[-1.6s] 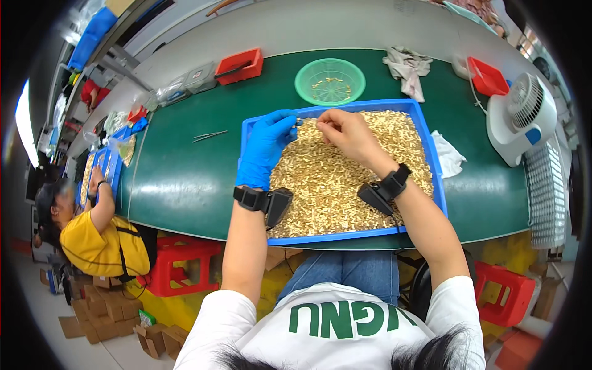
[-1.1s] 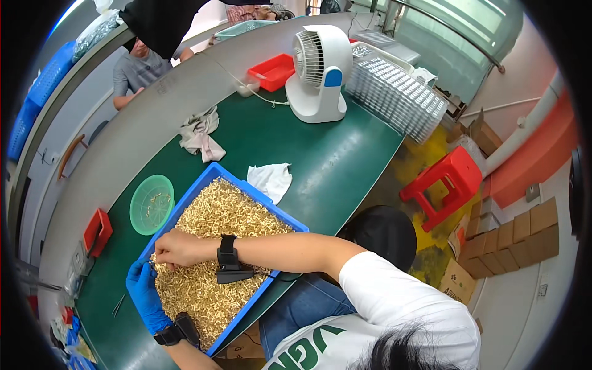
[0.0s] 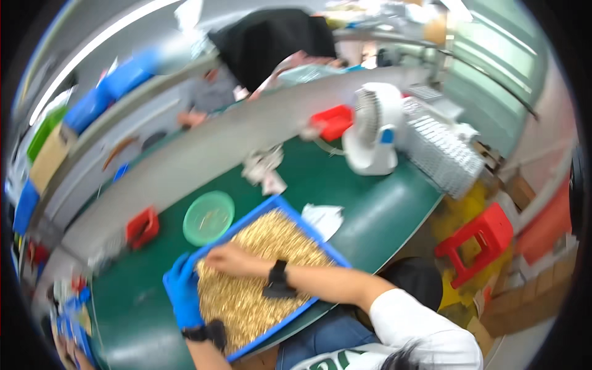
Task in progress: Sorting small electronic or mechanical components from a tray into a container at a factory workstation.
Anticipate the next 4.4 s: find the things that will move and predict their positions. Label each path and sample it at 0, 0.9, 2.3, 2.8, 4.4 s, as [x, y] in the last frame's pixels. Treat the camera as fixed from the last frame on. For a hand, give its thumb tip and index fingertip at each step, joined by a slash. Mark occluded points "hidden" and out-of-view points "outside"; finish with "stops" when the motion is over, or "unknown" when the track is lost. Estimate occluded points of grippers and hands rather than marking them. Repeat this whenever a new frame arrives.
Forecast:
left hand: [198, 261]/[195, 253] [195, 260]/[187, 247] [224, 260]/[229, 262] [213, 257]/[218, 256] [229, 269]/[229, 263]
right hand: [218, 260]/[216, 258] [209, 261]/[214, 265] [222, 245]/[219, 238] [220, 252]/[222, 251] [470, 280]/[473, 272]

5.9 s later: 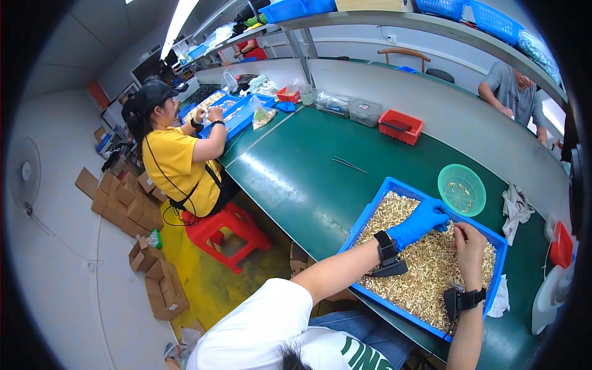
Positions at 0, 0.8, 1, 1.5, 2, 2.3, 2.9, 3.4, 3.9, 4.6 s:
left hand: [447, 215]/[450, 215] [442, 210]/[445, 208] [443, 212]/[447, 206] [441, 214]/[449, 202] [444, 205]/[446, 205] [444, 208]/[445, 210] [444, 206]/[447, 203] [447, 211]/[449, 208] [444, 208]/[446, 205] [442, 213]/[445, 209]

